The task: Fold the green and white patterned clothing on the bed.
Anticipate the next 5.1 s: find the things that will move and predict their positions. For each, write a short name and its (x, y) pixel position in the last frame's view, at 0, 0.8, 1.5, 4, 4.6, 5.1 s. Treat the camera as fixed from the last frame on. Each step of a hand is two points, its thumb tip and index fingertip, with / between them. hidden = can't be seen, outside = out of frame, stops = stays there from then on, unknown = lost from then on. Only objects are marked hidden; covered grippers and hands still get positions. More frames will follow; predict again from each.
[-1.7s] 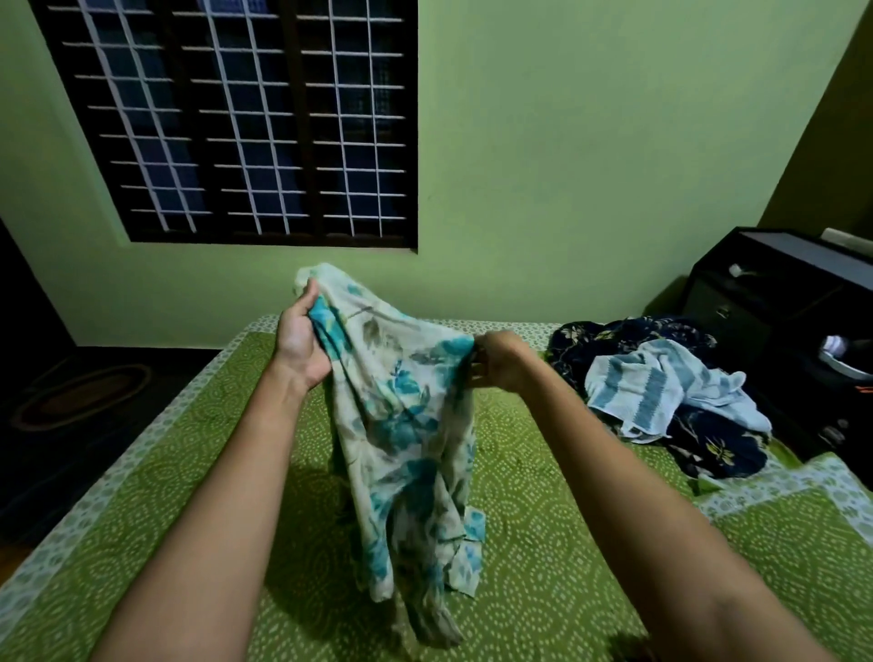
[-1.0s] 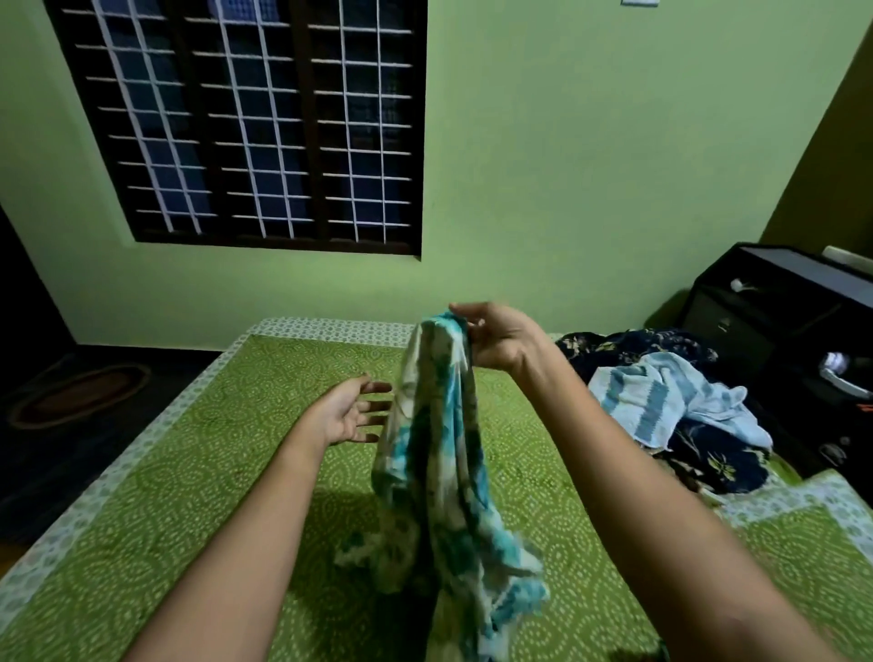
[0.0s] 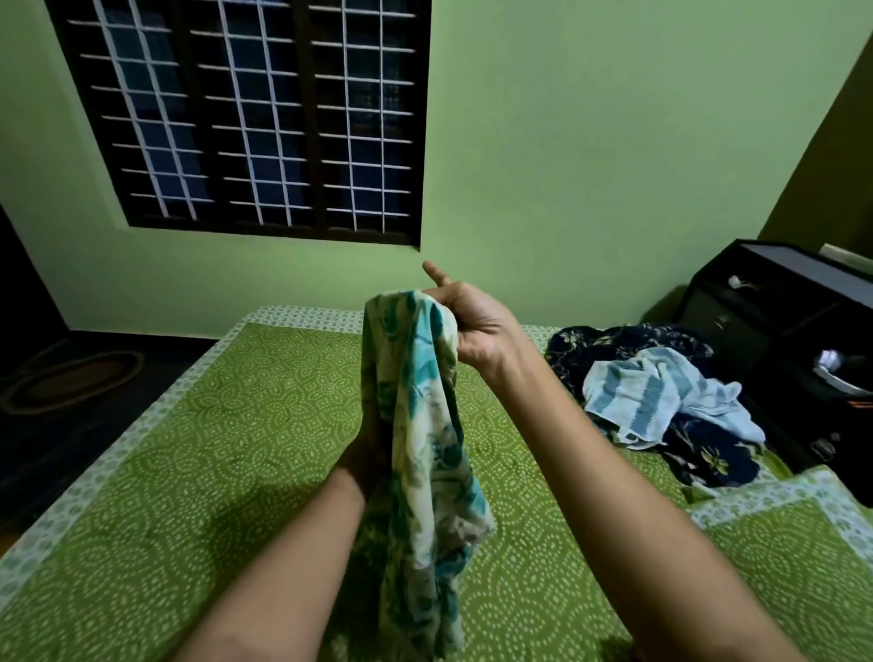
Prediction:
white shirt with teal floral print: (420, 464) (451, 411) (454, 448) (438, 447) (432, 431) (452, 493)
left hand: (414, 388)/(427, 403) (380, 350)/(403, 354) (424, 337)/(441, 345) (328, 347)/(338, 348) (375, 331)/(380, 327) (327, 333)/(310, 349)
right hand: (408, 306)/(413, 267) (495, 268)/(488, 235) (463, 321)/(467, 329) (530, 347)/(525, 311) (560, 337)/(551, 332) (577, 390)/(579, 393)

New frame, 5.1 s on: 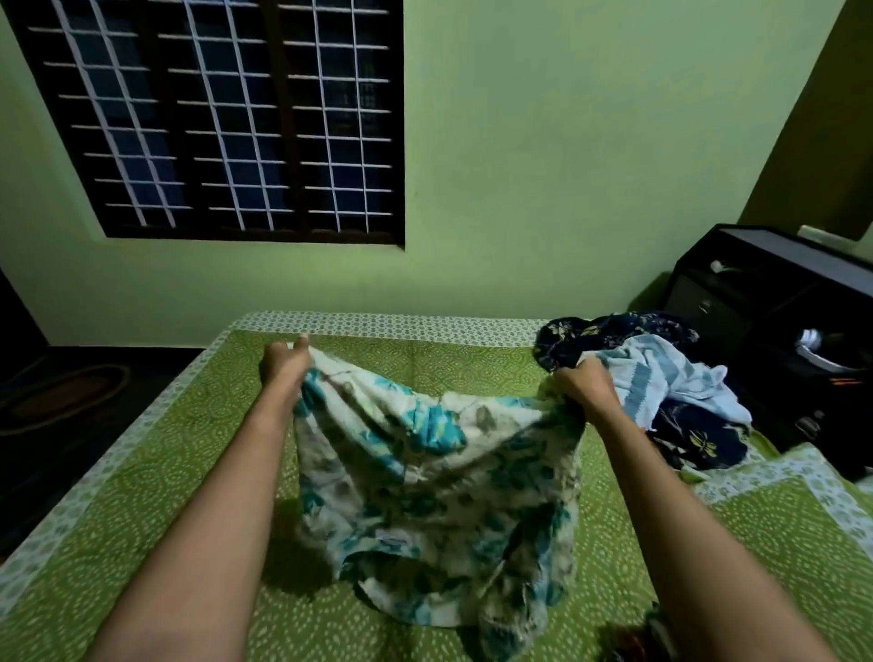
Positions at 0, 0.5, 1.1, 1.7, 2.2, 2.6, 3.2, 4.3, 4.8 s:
white shirt with teal floral print: (439, 491) (451, 491) (421, 480) (398, 461) (411, 464) (467, 476) (447, 472) (437, 468) (431, 378)
left hand: (307, 337)/(290, 354) (355, 348)/(354, 338) (410, 306)/(408, 307) (364, 287)/(377, 270) (332, 290)/(305, 288) (451, 341)/(442, 310) (397, 343)/(391, 328) (370, 318)/(377, 319) (394, 260)/(400, 257)
right hand: (560, 382)/(562, 385) (535, 428)/(544, 427) (445, 341)/(453, 353) (448, 379)/(461, 361) (461, 294)/(474, 283) (448, 319)/(438, 313) (530, 338)/(524, 325) (538, 325)/(544, 336) (521, 284)/(520, 271)

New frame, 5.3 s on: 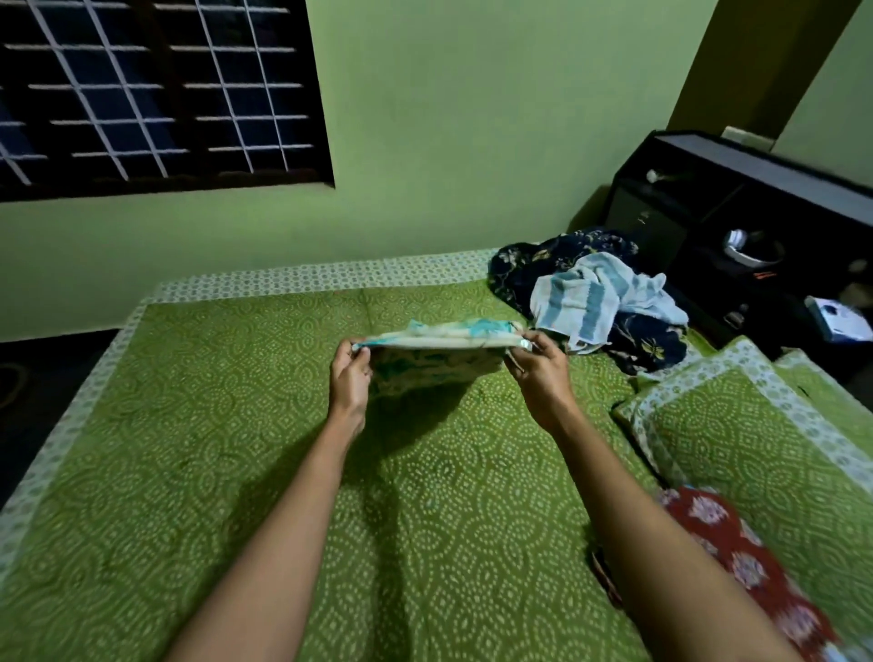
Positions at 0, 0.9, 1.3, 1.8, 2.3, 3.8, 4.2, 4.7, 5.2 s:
white shirt with teal floral print: (436, 352) (445, 605) (441, 628) (432, 602) (429, 588) (428, 579) (429, 573) (430, 563) (431, 554)
left hand: (365, 354)/(371, 345) outside outside outside (357, 564)/(355, 558) (428, 576)/(432, 547) (409, 526)/(406, 516) (429, 484)/(416, 481) (414, 484)/(413, 461)
right hand: (511, 356)/(511, 340) outside outside outside (397, 546)/(394, 543) (443, 587)/(444, 568) (433, 559)/(435, 551) (405, 541)/(435, 528) (408, 544)/(416, 532)

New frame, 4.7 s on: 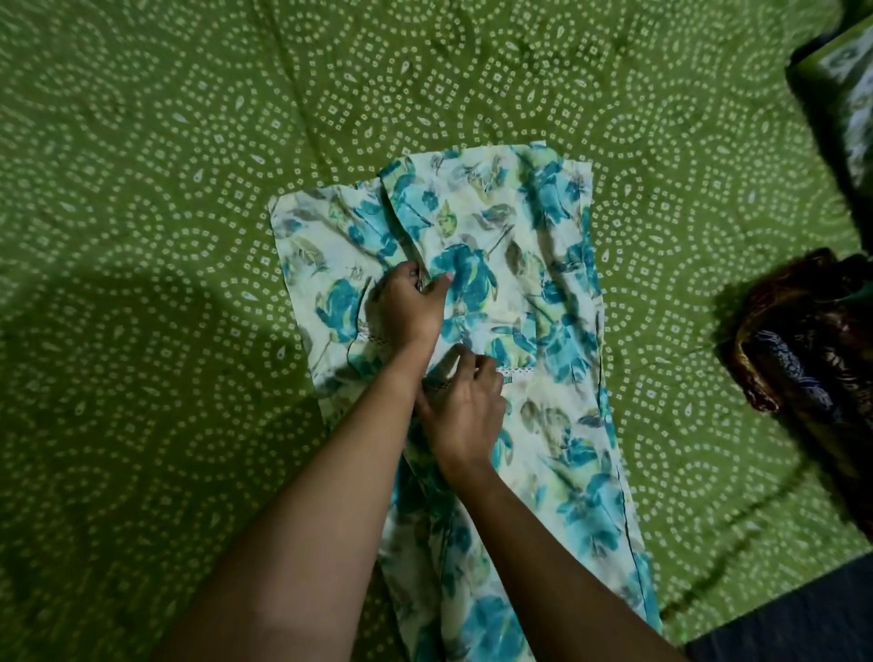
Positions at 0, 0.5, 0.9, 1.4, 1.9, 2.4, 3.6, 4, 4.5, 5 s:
white shirt with teal floral print: (471, 403) (472, 392) (450, 399) (452, 408) (457, 430) (468, 453) (488, 500) (485, 511) (491, 525) (493, 536)
left hand: (446, 269)/(417, 262) (415, 270)/(404, 225) (333, 275)/(292, 224) (349, 307)/(352, 264) (413, 386)/(400, 345) (454, 527)/(427, 478) outside outside outside outside
right hand: (420, 377)/(467, 342) (429, 388)/(436, 357) (355, 407)/(365, 370) (384, 395)/(396, 353) (432, 423)/(448, 377) (509, 540)/(518, 486) outside outside outside outside

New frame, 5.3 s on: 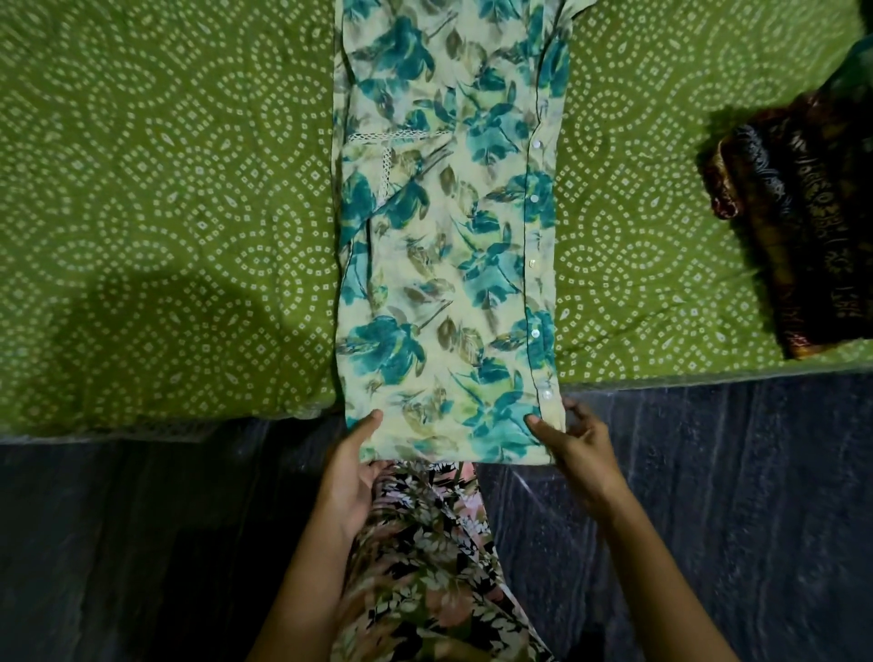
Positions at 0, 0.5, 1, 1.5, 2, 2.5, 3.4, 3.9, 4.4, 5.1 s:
white shirt with teal floral print: (449, 207) (449, 155) (449, 166) (448, 151) (447, 233) (443, 203) (447, 206) (449, 235) (449, 228) (448, 227)
left hand: (392, 412)/(390, 407) (355, 229)/(387, 231) (430, 289)/(412, 242) (375, 323)/(426, 260) (393, 382)/(403, 376) (399, 255)/(408, 223) (394, 348)/(423, 259) (398, 340)/(413, 321) (421, 269)/(416, 224) (376, 195)/(374, 194)
right hand: (527, 424)/(536, 403) (564, 223)/(551, 228) (475, 289)/(479, 251) (488, 321)/(467, 265) (536, 389)/(531, 394) (509, 265)/(496, 224) (500, 333)/(479, 271) (492, 348)/(474, 335) (473, 267)/(478, 223) (535, 219)/(527, 192)

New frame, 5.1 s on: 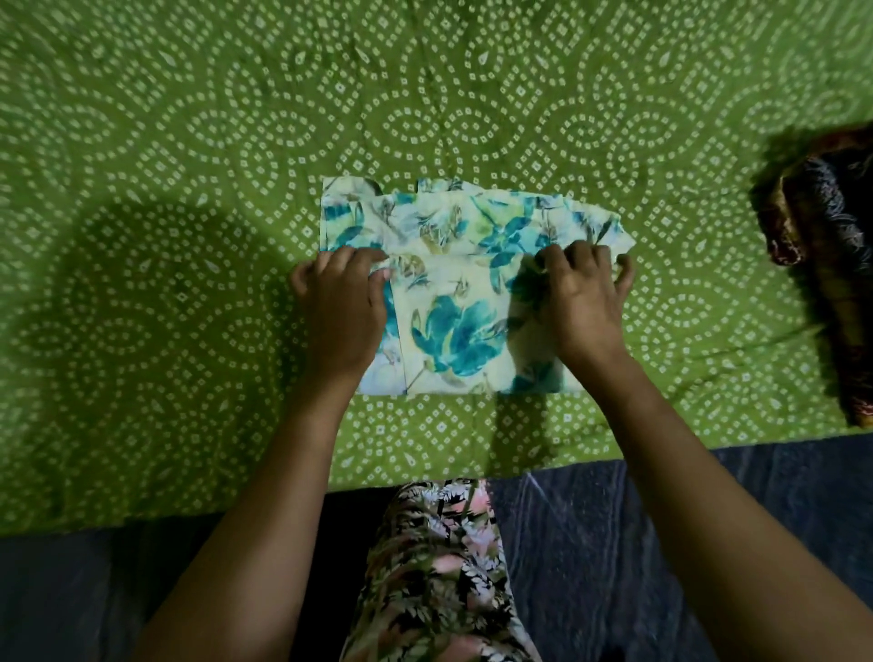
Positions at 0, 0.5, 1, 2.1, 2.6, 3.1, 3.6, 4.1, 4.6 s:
white shirt with teal floral print: (464, 293) (462, 267) (460, 263) (446, 344) (513, 324) hidden hidden hidden hidden
left hand: (379, 264)/(376, 258) (427, 228)/(400, 181) (422, 258)/(409, 224) (418, 335)/(401, 331) (482, 323)/(445, 271) unknown
right hand: (565, 282)/(555, 247) (478, 227)/(497, 182) (437, 204)/(452, 168) (451, 287)/(465, 295) (567, 283)/(569, 258) unknown

